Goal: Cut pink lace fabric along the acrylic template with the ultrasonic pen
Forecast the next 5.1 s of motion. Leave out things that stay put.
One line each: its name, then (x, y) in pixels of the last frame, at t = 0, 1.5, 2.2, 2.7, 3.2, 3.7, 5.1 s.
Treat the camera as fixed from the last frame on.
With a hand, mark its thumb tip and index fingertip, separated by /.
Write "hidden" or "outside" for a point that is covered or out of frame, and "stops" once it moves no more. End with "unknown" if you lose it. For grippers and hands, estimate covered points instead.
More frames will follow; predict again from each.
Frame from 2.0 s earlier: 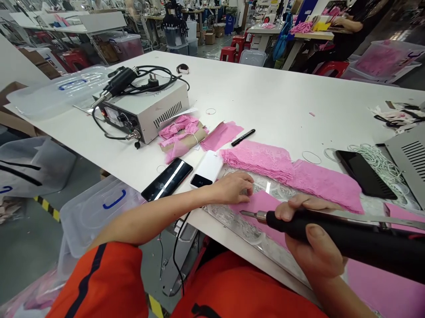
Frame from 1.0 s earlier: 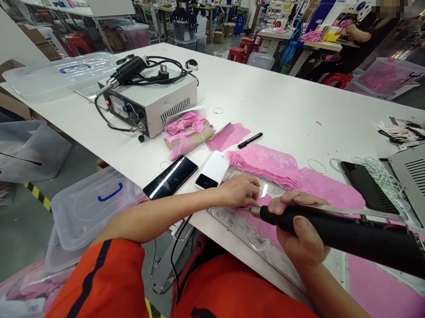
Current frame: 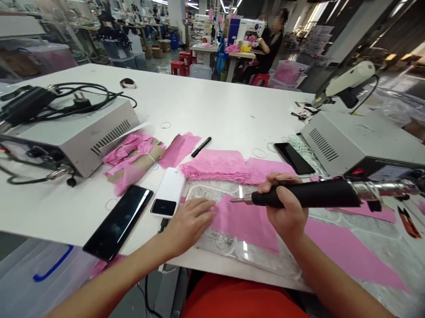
black ultrasonic pen: (315, 194) (299, 186) (291, 193) (288, 195) (277, 199) (265, 208) (330, 195)
left hand: (210, 219)/(217, 215) (201, 238)/(213, 230) (199, 246)/(210, 235) (199, 249)/(208, 236) (197, 251)/(206, 237) (199, 252)/(205, 238) (210, 243)/(221, 224)
right hand: (276, 189)/(279, 182) (264, 180)/(269, 180) (259, 189)/(261, 186) (255, 191)/(258, 188) (246, 195)/(249, 193) (234, 205)/(235, 198) (291, 187)/(293, 184)

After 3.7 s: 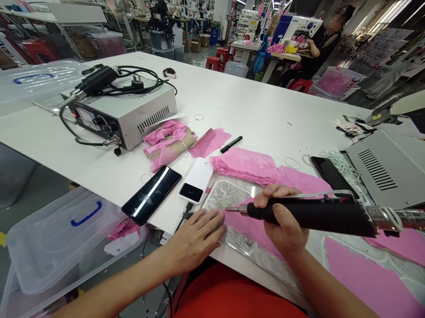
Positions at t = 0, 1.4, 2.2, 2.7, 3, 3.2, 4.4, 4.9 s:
black ultrasonic pen: (315, 215) (396, 221) outside outside outside outside outside outside
left hand: (218, 240)/(226, 229) (229, 235)/(243, 221) (229, 233)/(244, 221) (228, 233)/(243, 220) (228, 232)/(244, 220) (229, 232)/(245, 220) (231, 240)/(251, 231) (233, 242)/(253, 233)
right hand: (275, 203)/(277, 198) (341, 202)/(344, 199) (371, 211)/(374, 209) (366, 210)/(370, 209) (413, 227)/(416, 225) (415, 231)/(420, 229) outside/(422, 239) outside

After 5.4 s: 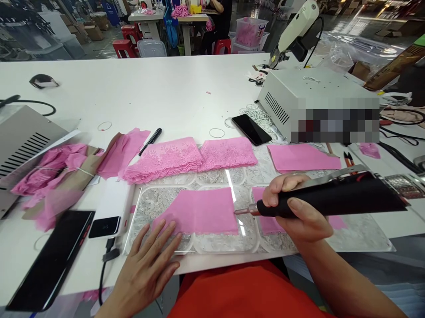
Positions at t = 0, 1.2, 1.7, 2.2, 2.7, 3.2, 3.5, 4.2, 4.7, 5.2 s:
black ultrasonic pen: (339, 197) (378, 172) (371, 172) (392, 173) (381, 181) (386, 180) (395, 185) outside (423, 181) (406, 181)
left hand: (174, 255)/(184, 236) (267, 228)/(272, 209) (270, 231)/(271, 210) (271, 243)/(271, 227) (271, 250)/(271, 233) (267, 250)/(271, 234) (266, 250)/(272, 235) (263, 231)/(271, 216) (264, 216)/(265, 200) (262, 215)/(265, 199)
right hand: (292, 199)/(288, 191) (329, 169)/(327, 162) (322, 170)/(320, 163) (334, 174)/(333, 166) (330, 181)/(329, 174) (335, 182)/(330, 178) (348, 192)/(336, 185) (379, 176)/(379, 171) (359, 175)/(360, 170) (349, 176)/(350, 170)

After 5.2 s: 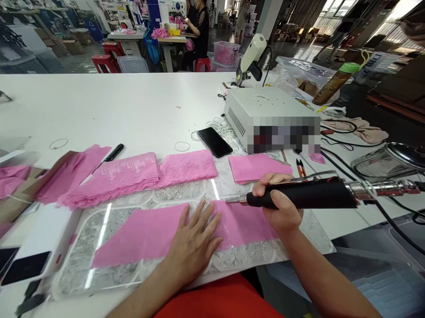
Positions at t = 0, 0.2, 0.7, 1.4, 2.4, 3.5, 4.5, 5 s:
black ultrasonic pen: (309, 195) (310, 193) (340, 192) (370, 194) (393, 212) (419, 230) outside outside
left hand: (216, 233)/(221, 215) (216, 233)/(221, 214) (213, 232)/(220, 215) (212, 231)/(220, 213) (212, 230)/(221, 213) (212, 229)/(225, 211) (211, 230)/(225, 211) (235, 238)/(254, 234)
right hand: (272, 191)/(274, 186) (272, 190)/(274, 186) (300, 187)/(301, 183) (326, 184)/(328, 182) (344, 199)/(345, 196) (361, 211)/(361, 207) (391, 226)/(392, 223) (414, 235)/(413, 228)

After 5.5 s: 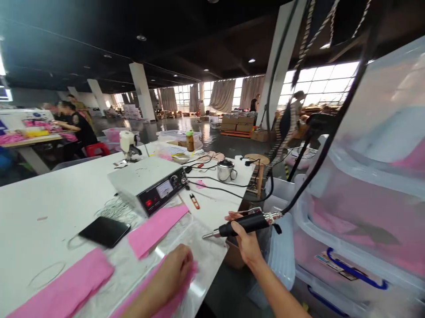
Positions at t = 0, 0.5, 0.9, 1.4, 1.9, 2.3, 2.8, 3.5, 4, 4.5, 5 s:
black ultrasonic pen: (247, 225) (196, 275) stops
layered pink lace panel: (166, 287) outside outside outside outside outside outside outside stops
left hand: (187, 261)/(188, 268) outside unknown
right hand: (231, 220)/(230, 216) outside outside outside outside outside outside outside outside/(55, 316) outside outside

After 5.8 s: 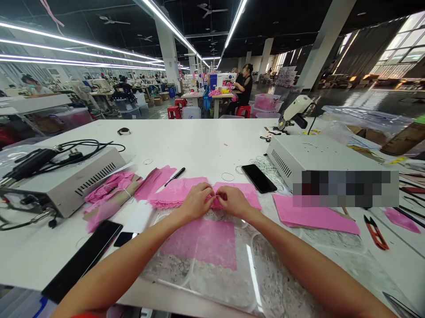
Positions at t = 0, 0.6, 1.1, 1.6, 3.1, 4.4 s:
sheer pink lace piece: (238, 194) (277, 182) (358, 270) (363, 269) stops
plain pink fabric piece: hidden hidden hidden (322, 209) (324, 212) (302, 245)
left hand: (213, 196)/(214, 200) (247, 192)/(246, 193) (257, 250)/(264, 252) (288, 214)/(284, 206) (291, 220)/(285, 219) (268, 268)/(269, 269)
right hand: (219, 197)/(218, 199) (281, 179)/(282, 179) (352, 276)/(359, 286) (323, 229)/(322, 234) (312, 227)/(306, 222) (282, 268)/(279, 274)

